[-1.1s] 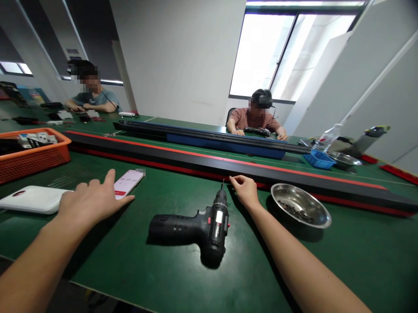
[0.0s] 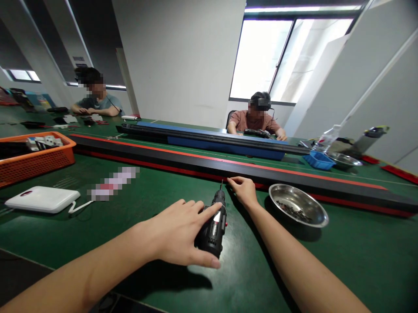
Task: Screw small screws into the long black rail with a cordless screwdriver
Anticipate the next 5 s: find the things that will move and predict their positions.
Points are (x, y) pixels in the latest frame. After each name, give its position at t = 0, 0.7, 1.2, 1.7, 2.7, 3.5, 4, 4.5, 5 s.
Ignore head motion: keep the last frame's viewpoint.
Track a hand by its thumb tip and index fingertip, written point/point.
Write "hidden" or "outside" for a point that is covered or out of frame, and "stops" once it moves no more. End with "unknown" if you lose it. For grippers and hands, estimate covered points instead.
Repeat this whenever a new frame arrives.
black cordless screwdriver: (206, 228) (206, 235) (205, 236) (206, 236) (203, 236) (205, 236) (206, 236) (205, 235) (206, 233)
left hand: (219, 269)/(223, 204) (210, 275)/(220, 202) (206, 275)/(223, 205) (207, 275)/(223, 206) (205, 273)/(222, 207) (205, 272)/(222, 206) (206, 271)/(222, 207) (206, 271)/(222, 206) (209, 268)/(222, 205)

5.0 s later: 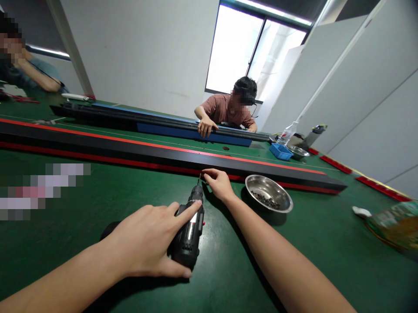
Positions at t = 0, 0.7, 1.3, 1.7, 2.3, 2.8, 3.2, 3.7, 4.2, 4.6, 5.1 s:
small dark screw: (201, 173) (203, 174) (203, 174) (232, 155) hidden hidden hidden hidden hidden hidden hidden
small dark screw: hidden hidden hidden hidden hidden hidden hidden (255, 188) (237, 165) (206, 170) (203, 173)
left hand: (187, 274)/(200, 201) (190, 267)/(199, 198) (189, 267)/(200, 198) (189, 266)/(200, 198) (188, 266)/(200, 199) (187, 264)/(199, 198) (187, 263)/(199, 198) (186, 262)/(200, 198) (184, 274)/(200, 204) (183, 279)/(200, 205) (184, 279)/(200, 205)
right hand: (204, 175)/(200, 172) (205, 176)/(201, 174) (205, 176)/(201, 176) (237, 156)/(231, 157) (261, 186)/(256, 184) (253, 196)/(248, 191) (254, 196)/(252, 197) (256, 189)/(254, 191) (238, 166)/(239, 173) (206, 169)/(204, 172) (204, 171)/(204, 172)

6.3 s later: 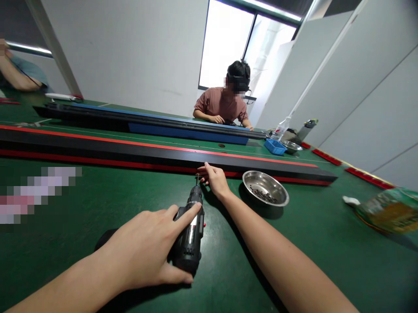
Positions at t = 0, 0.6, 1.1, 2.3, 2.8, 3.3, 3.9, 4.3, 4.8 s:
black cordless screwdriver: (185, 235) (184, 235) (183, 235) (186, 223) (185, 223) (186, 231) (186, 230) (186, 229) (186, 236)
small dark screw: (197, 174) (198, 173) (197, 173) (202, 170) (247, 170) hidden hidden hidden hidden
small dark screw: hidden hidden hidden hidden hidden hidden (254, 180) (252, 177) (203, 171)
left hand: (186, 277)/(198, 204) (186, 279)/(199, 205) (187, 282)/(198, 205) (194, 263)/(200, 197) (194, 260)/(199, 196) (190, 276)/(200, 202) (190, 272)/(200, 202) (190, 273)/(199, 203) (185, 280)/(199, 205)
right hand: (204, 163)/(197, 171) (203, 163)/(196, 171) (200, 166)/(195, 173) (204, 168)/(200, 171) (250, 170)/(245, 173) (252, 195)/(251, 194) (255, 182)/(254, 185) (254, 179)/(253, 180) (204, 171)/(202, 173)

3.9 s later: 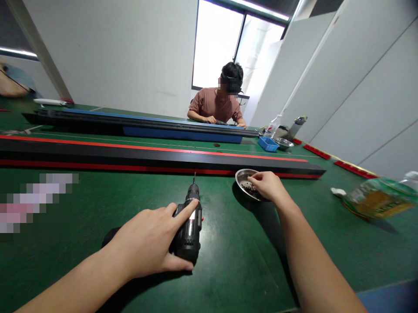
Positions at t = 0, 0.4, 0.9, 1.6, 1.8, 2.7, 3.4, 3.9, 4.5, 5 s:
small dark screw: (248, 177) (246, 175) (199, 171) stops
left hand: (190, 265)/(197, 201) (190, 266)/(196, 201) (186, 272)/(197, 203) (185, 274)/(197, 204) (186, 273)/(197, 203) (187, 273)/(197, 204) (187, 272)/(197, 204) (192, 264)/(196, 200) (194, 255)/(196, 195) (194, 254)/(196, 196)
right hand: (249, 179)/(248, 182) (248, 176)/(247, 177) (200, 171)/(198, 173) (197, 172)/(195, 175) (199, 170)/(196, 176) (200, 166)/(196, 174) stops

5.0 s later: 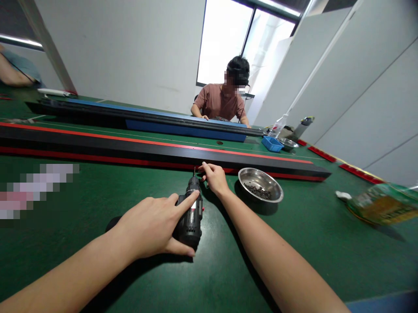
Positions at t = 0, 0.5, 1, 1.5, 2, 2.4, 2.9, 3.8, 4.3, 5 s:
black cordless screwdriver: (185, 217) (185, 217) (183, 225) stops
small dark screw: hidden hidden hidden hidden hidden (233, 167) (200, 166) stops
left hand: (194, 251)/(198, 192) (194, 251)/(198, 192) (188, 262)/(197, 197) (188, 268)/(197, 198) (189, 268)/(197, 197) (188, 267)/(198, 197) (183, 272)/(196, 201) (186, 271)/(198, 201) stops
right hand: (202, 162)/(198, 170) (202, 163)/(198, 171) (202, 162)/(205, 174) (243, 174)/(250, 181) (252, 184)/(250, 184) (234, 169)/(233, 171) (200, 166)/(198, 168) (197, 167)/(196, 170) (197, 169)/(196, 170) (201, 164)/(196, 170)

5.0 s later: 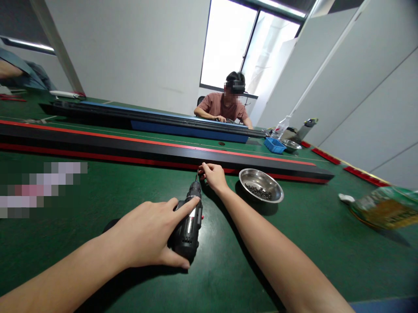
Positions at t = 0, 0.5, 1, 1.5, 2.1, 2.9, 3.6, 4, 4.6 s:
black cordless screwdriver: (184, 224) (185, 220) (185, 215) (184, 214) (185, 214) (183, 223) stops
small dark screw: (199, 168) (203, 165) (216, 154) hidden hidden hidden hidden hidden hidden
left hand: (186, 264)/(199, 199) (190, 257)/(198, 196) (193, 248)/(199, 191) (191, 250)/(198, 190) (193, 250)/(198, 190) (183, 238)/(188, 190) (176, 162)/(179, 143) stops
right hand: (202, 164)/(198, 170) (205, 163)/(201, 166) (221, 154)/(213, 158) (248, 175)/(250, 184) (242, 177)/(246, 184) (203, 190)/(203, 173) (198, 194)/(196, 181) stops

